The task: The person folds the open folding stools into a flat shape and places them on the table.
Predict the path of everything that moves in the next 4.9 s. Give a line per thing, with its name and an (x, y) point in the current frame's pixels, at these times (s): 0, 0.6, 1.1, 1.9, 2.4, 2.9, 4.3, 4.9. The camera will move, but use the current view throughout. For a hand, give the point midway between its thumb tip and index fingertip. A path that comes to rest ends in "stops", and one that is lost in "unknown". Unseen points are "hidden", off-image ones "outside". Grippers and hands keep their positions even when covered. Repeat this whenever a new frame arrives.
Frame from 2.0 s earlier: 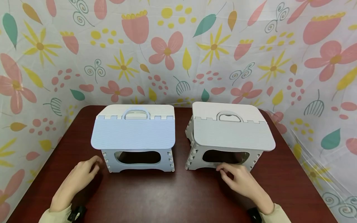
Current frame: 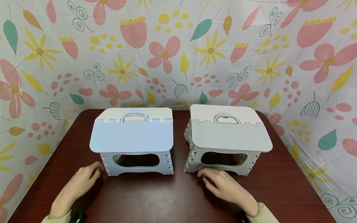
left hand: (108, 170) (108, 169) (110, 168) (112, 168) (109, 166) (114, 164) (122, 165) (123, 163)
right hand: (207, 178) (202, 178) (199, 179) (194, 178) (191, 177) (187, 174) (177, 166) (170, 164)

